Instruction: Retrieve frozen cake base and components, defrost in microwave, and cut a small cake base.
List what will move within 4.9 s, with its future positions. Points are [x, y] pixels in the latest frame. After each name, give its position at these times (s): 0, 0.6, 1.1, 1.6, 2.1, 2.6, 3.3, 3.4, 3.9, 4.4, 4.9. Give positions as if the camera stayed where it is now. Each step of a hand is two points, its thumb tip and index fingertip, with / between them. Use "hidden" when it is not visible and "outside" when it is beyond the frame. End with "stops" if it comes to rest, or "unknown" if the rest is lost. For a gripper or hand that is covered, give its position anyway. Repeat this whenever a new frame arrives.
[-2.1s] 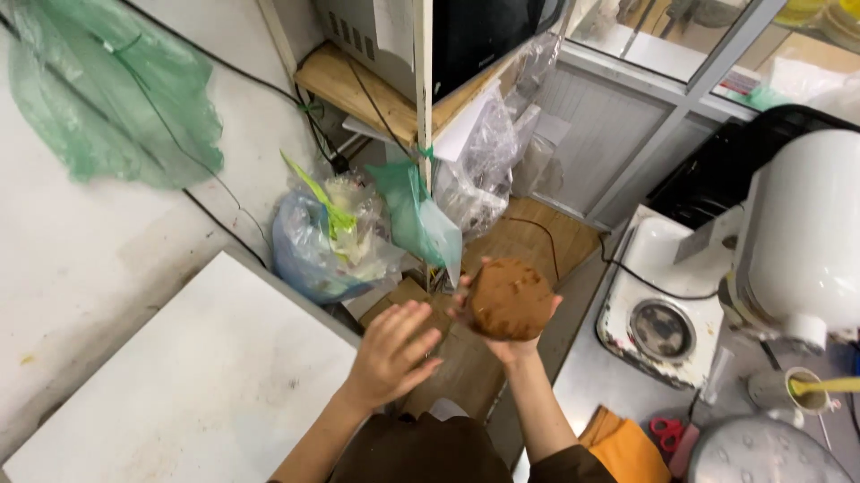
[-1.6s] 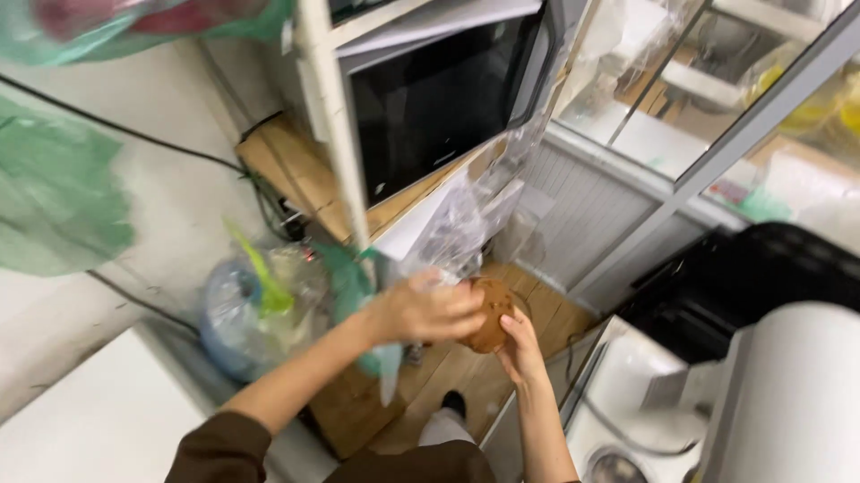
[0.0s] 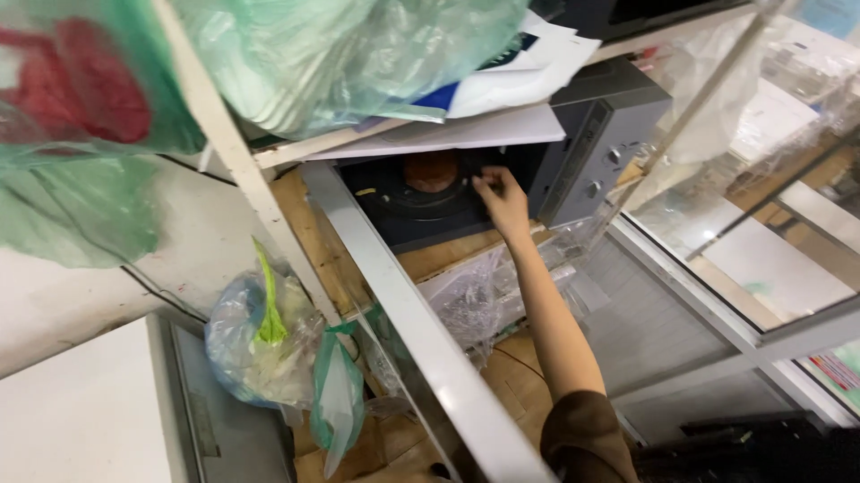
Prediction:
black microwave door: hidden [425, 206] [419, 212] [420, 213] [426, 206] [458, 193] stops
white square cake board: [423, 319] [423, 319] [423, 319] [423, 319] [423, 319] [423, 319] [484, 336] [501, 352] [494, 458] [506, 464] [251, 468]
right hand: [479, 178]/[488, 171] [588, 191]/[590, 192] [592, 179]/[577, 197] [587, 184]/[591, 199] [591, 187]/[590, 203] [489, 345]/[483, 346] [515, 362]/[508, 354] [548, 387]/[541, 378] outside outside [443, 471]/[429, 467]

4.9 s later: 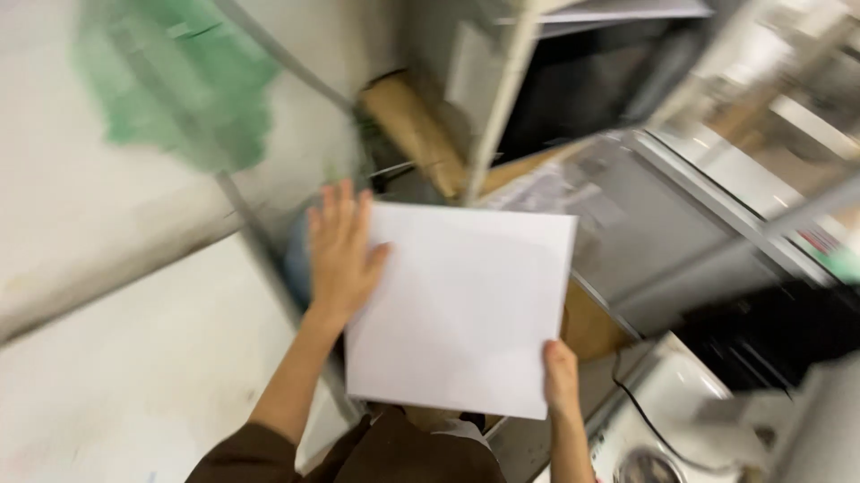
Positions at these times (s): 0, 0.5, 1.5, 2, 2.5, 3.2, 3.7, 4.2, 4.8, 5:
white square cake board: [460, 309] [357, 329] [226, 438] hidden hidden hidden hidden hidden hidden hidden
left hand: [387, 240]/[357, 192] [368, 382]/[363, 341] [293, 402]/[263, 378] [453, 369]/[486, 381] outside outside outside outside outside outside
right hand: [558, 344]/[536, 347] [457, 321]/[439, 321] [350, 372]/[351, 360] [470, 425]/[487, 384] outside outside outside outside outside outside

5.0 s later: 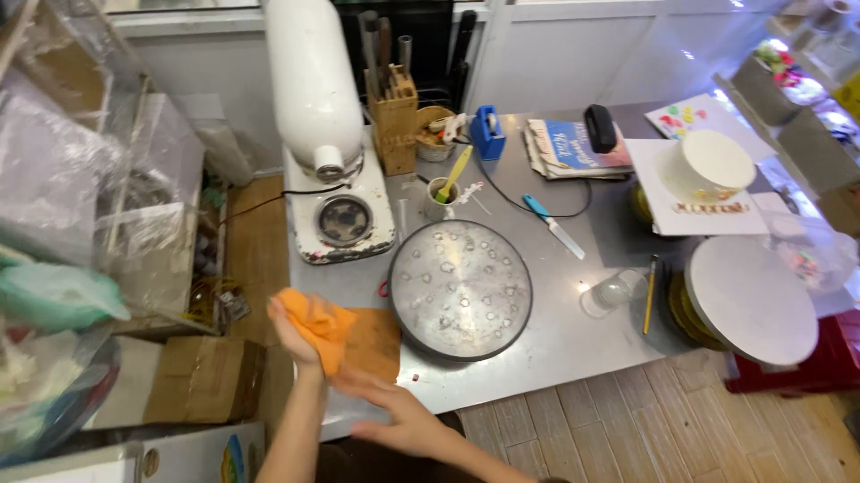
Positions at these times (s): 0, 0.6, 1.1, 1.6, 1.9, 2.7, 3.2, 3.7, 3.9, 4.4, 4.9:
bright orange cloth: [320, 326] [405, 337] [382, 365] [365, 357] [353, 351] hidden hidden hidden hidden hidden hidden
left hand: [279, 305]/[310, 315] [318, 380]/[276, 329] [209, 468]/[160, 458] outside outside [133, 240]/[114, 230] [118, 187]/[114, 181] [160, 113]/[147, 115] [164, 108]/[151, 114] [119, 31]/[89, 26] outside
right hand: [357, 426]/[346, 371] [415, 324]/[405, 320] [396, 373]/[394, 346] [271, 420]/[276, 387] [219, 404]/[222, 374] [165, 115]/[164, 102] [149, 46]/[140, 42] outside outside stops

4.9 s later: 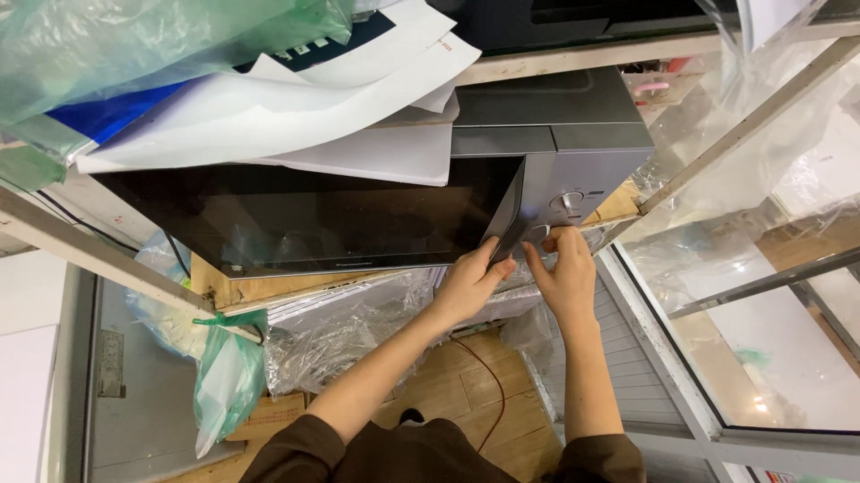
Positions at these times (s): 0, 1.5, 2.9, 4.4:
round chocolate cake base: hidden hidden [499, 302] [17, 480]
black microwave door: [322, 215] [336, 209] [366, 341] [245, 326]
left hand: [514, 261]/[506, 258] [516, 256]/[505, 254] [458, 443]/[448, 428] outside
right hand: [526, 244]/[548, 242] [534, 237]/[545, 239] [550, 299]/[482, 260] outside/[78, 422]

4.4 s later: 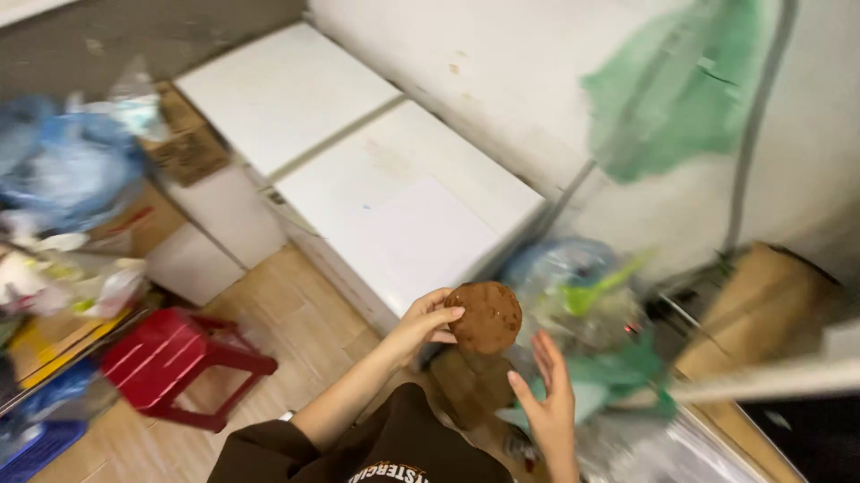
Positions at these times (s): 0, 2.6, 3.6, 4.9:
round chocolate cake base: [484, 317] [433, 234] [444, 267] [423, 260]
long black-handled knife: hidden outside outside [417, 263]
left hand: [460, 307]/[467, 296] [367, 329]/[384, 316] [424, 300]/[452, 266] [422, 256]/[432, 241]
right hand: [514, 375]/[550, 333] outside outside [392, 282]/[396, 290]

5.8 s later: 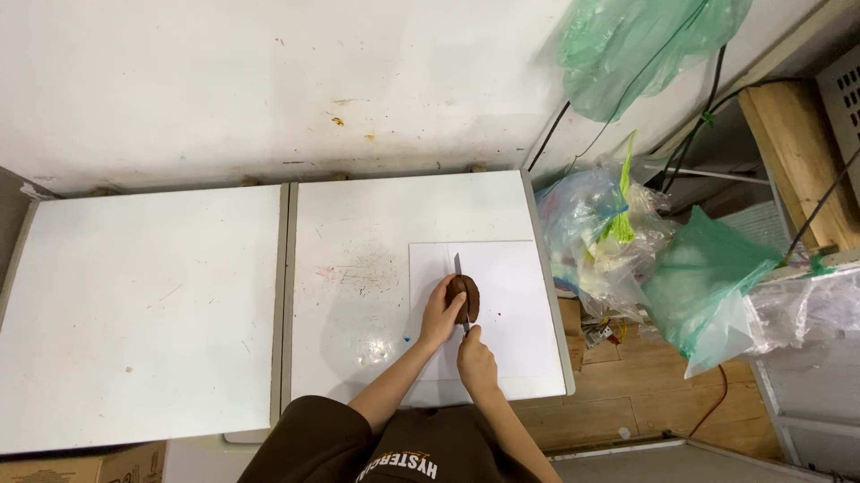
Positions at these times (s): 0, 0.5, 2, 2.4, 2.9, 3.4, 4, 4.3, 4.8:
round chocolate cake base: [462, 298] [465, 299] [477, 309] [477, 310] [481, 315] [442, 292] [503, 308] [503, 306] [496, 304]
long black-handled knife: [462, 303] [463, 301] [479, 316] [482, 321] [482, 314] [528, 331] [574, 344] [569, 329] [567, 323]
left hand: [463, 293]/[452, 274] [463, 291]/[451, 273] [486, 337]/[466, 289] [484, 340]/[468, 287] [485, 338]/[474, 289] [458, 306]/[445, 268] [506, 342]/[507, 289] [508, 335]/[503, 285] [506, 343]/[500, 277]
right hand: [463, 338]/[471, 339] [465, 337]/[474, 336] [481, 353]/[490, 354] [482, 361]/[490, 360] [484, 351]/[491, 349] [519, 361]/[523, 356] [567, 366]/[571, 373] [567, 352]/[570, 356] [566, 343]/[569, 347]

